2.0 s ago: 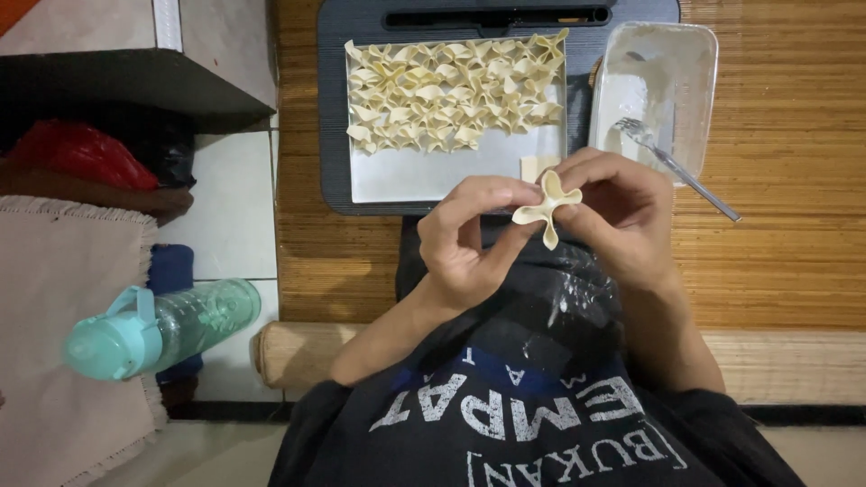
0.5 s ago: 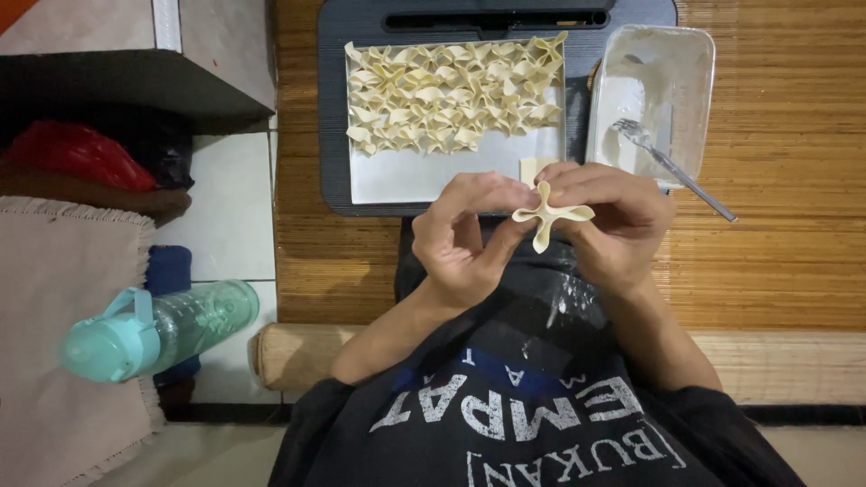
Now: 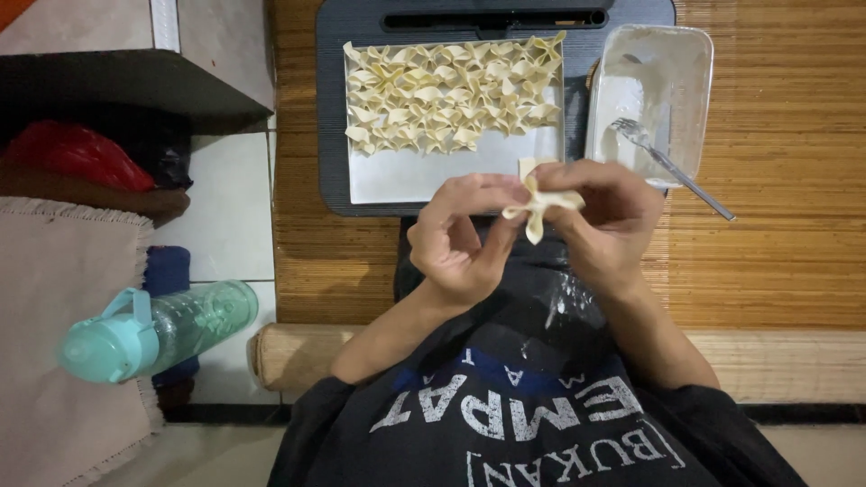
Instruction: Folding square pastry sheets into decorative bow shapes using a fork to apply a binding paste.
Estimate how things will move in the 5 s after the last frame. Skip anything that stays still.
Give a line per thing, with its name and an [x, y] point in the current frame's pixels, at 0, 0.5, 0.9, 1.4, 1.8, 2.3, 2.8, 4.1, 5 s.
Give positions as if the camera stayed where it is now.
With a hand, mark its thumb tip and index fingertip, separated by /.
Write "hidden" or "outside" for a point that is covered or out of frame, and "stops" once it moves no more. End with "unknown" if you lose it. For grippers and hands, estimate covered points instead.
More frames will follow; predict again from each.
folded pastry bow: [539, 203] [522, 201] [500, 220] [488, 203] [501, 219] [498, 226] [468, 212] [479, 151] [483, 145]
left hand: [532, 201]/[491, 174] [512, 208]/[473, 170] [504, 217]/[461, 183] [495, 208]/[443, 190] [512, 219]/[467, 191] [502, 224]/[463, 196] [469, 211]/[446, 193] [469, 195]/[461, 170] [482, 200]/[480, 186]
right hand: [542, 213]/[559, 181] [527, 211]/[541, 200] [517, 225]/[520, 211] [496, 225]/[523, 198] [513, 222]/[520, 208] [508, 228]/[509, 218] [484, 221]/[482, 206] [498, 158]/[497, 139] [539, 189]/[537, 164]

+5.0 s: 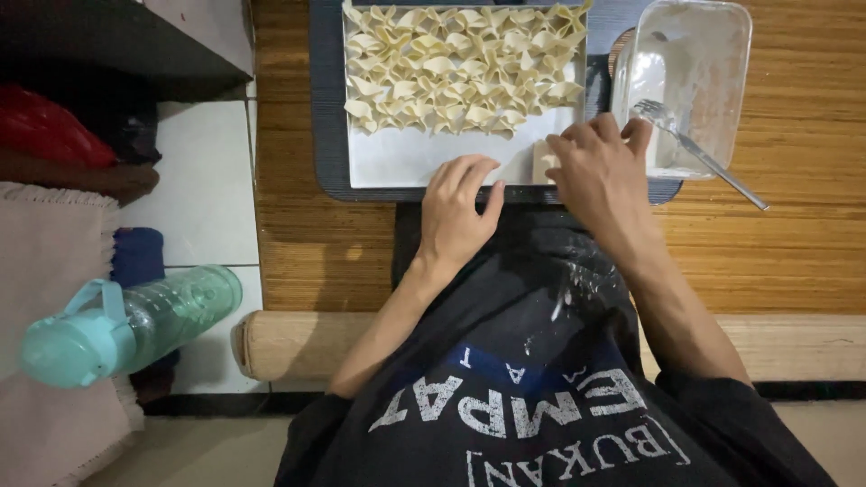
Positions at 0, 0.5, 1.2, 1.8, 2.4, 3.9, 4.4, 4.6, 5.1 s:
square pastry sheet: hidden hidden hidden [583, 133] [569, 149] [569, 142] [674, 124] stops
square pastry sheet: hidden hidden hidden hidden hidden [546, 142] [563, 152] [561, 153] [547, 151]
left hand: [500, 182]/[498, 166] [503, 184]/[499, 167] [503, 185]/[499, 168] [519, 177]/[519, 156] [558, 162]/[563, 110] [549, 161]/[564, 126] [548, 165]/[556, 131] [541, 166]/[551, 124] [539, 172]/[540, 149]
right hand: [553, 171]/[554, 144] [543, 178]/[556, 150] [550, 164]/[557, 161] [601, 139]/[602, 142] [560, 173]/[576, 148] [550, 168]/[560, 167] [688, 139]/[704, 131] [692, 143]/[712, 137] [689, 139]/[706, 131]

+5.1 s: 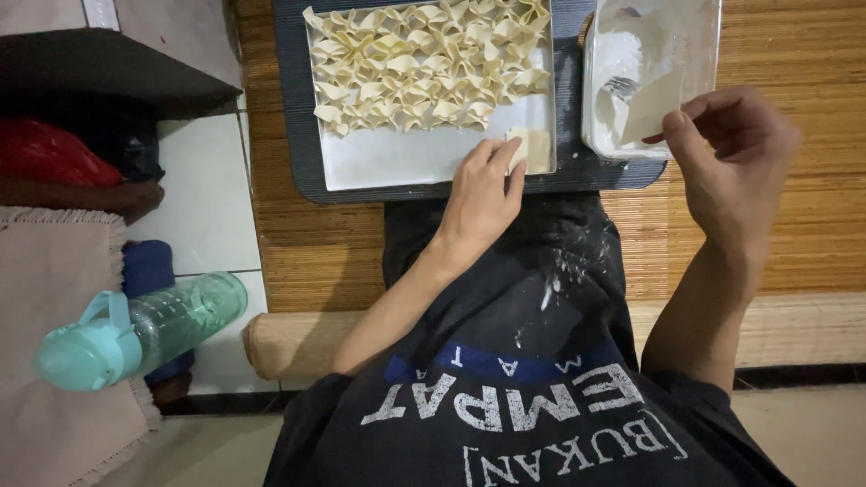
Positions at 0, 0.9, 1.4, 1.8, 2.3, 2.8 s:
square pastry sheet: [651, 110] [638, 113] [638, 115] [616, 127] [527, 165] [559, 157]
metal fork: [621, 89] [621, 89] [621, 89] [621, 89] [621, 89] [664, 111]
left hand: [519, 169]/[519, 145] [507, 162]/[504, 134] [506, 164]/[501, 131] [517, 162]/[522, 131] [533, 156]/[554, 118] [569, 153]/[591, 118]
right hand: [666, 124]/[681, 114] [650, 131]/[663, 120] [651, 134]/[667, 122] [629, 151]/[643, 137] [693, 193]/[744, 115] [666, 134]/[675, 118]

